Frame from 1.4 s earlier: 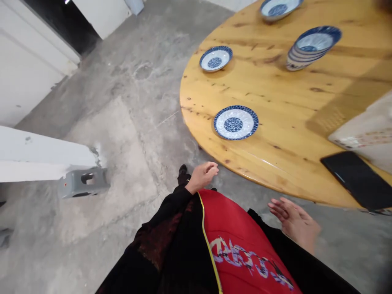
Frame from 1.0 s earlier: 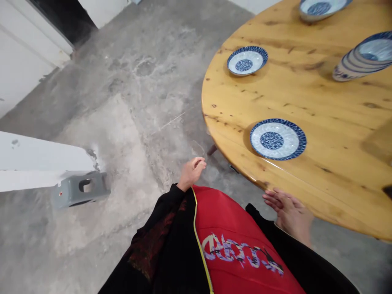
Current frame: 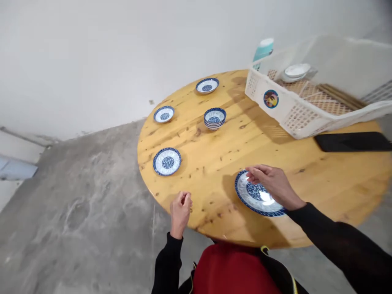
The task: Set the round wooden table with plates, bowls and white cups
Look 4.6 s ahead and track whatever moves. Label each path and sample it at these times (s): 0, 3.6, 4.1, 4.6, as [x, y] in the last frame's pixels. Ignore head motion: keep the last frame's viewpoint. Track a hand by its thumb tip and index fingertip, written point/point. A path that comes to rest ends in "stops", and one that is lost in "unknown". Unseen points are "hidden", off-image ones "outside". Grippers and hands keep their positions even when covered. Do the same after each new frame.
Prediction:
blue-and-white patterned bowl: hidden [216, 117] [216, 117] [184, 140]
left hand: [187, 195]/[191, 199] [209, 117]/[206, 118] [207, 118]/[207, 117] [171, 142]/[170, 141]
right hand: [244, 168]/[246, 172] [238, 128]/[235, 130] unknown

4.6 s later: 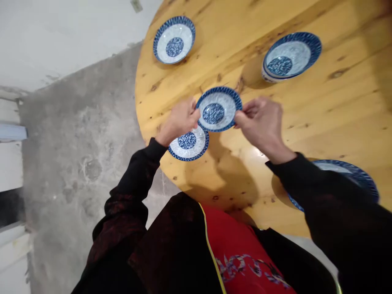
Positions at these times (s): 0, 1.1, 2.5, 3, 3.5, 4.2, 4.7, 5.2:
blue-and-white patterned bowl: [219, 109] [187, 139] [182, 136] stops
blue-and-white patterned bowl: [291, 56] [291, 56] [283, 61] [286, 66] [167, 143] [127, 138] [139, 86] [171, 39]
left hand: [195, 113]/[195, 114] [172, 140]/[175, 142] unknown
right hand: [234, 115]/[237, 114] [201, 141]/[202, 141] [300, 68]/[304, 69] [309, 73]/[308, 76] [172, 145]/[181, 145] [126, 138]/[134, 141] [141, 88]/[145, 93] [173, 50]/[173, 50]

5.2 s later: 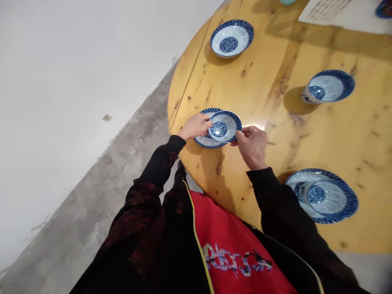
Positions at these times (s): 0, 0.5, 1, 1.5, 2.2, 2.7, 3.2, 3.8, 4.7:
blue-and-white patterned bowl: [223, 127] [215, 127] [213, 129] stops
blue-and-white patterned bowl: [329, 87] [329, 87] [329, 87] [329, 87] [329, 87] [322, 87] [269, 57] [233, 35] [233, 33]
left hand: [210, 124]/[207, 129] [203, 121]/[201, 126] [205, 120]/[200, 125] [219, 93]/[219, 100] [295, 85]/[288, 92] [306, 86]/[296, 92] [256, 48]/[249, 60] [223, 26]/[226, 31] [224, 26]/[225, 32]
right hand: [235, 134]/[236, 134] [224, 135]/[226, 134] [223, 133]/[225, 137] [254, 124]/[252, 132] [329, 99]/[328, 100] unknown

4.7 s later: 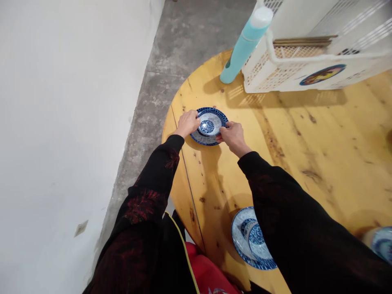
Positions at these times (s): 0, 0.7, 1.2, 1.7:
blue-and-white patterned bowl: [209, 124] [218, 121] stops
left hand: [196, 120]/[198, 122] [152, 164]/[153, 157] outside outside
right hand: [220, 132]/[218, 128] [286, 209]/[274, 204] outside outside

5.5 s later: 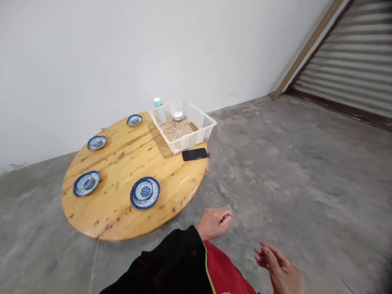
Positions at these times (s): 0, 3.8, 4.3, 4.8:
small white dish: [178, 114] [132, 149] [133, 148] [156, 163]
stack of small white dishes: [178, 118] [132, 151] stops
right hand: [264, 247]/[261, 247] [136, 149]/[139, 148] [140, 147]/[140, 147] [160, 162]/[163, 163]

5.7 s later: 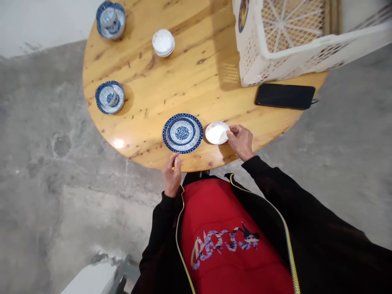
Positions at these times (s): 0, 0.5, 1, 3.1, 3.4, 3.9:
small white dish: [163, 41] [163, 41] [163, 41] [162, 45] [154, 65] [124, 118]
left hand: [178, 158]/[180, 155] [173, 187]/[174, 184] [156, 182]/[160, 177] [149, 120]/[150, 108] [145, 127]/[151, 120] [125, 122]/[127, 123]
right hand: [227, 132]/[227, 131] [224, 164]/[224, 168] [194, 170]/[195, 175] [174, 41]/[177, 46] [165, 68]/[167, 77] [134, 124]/[137, 128]

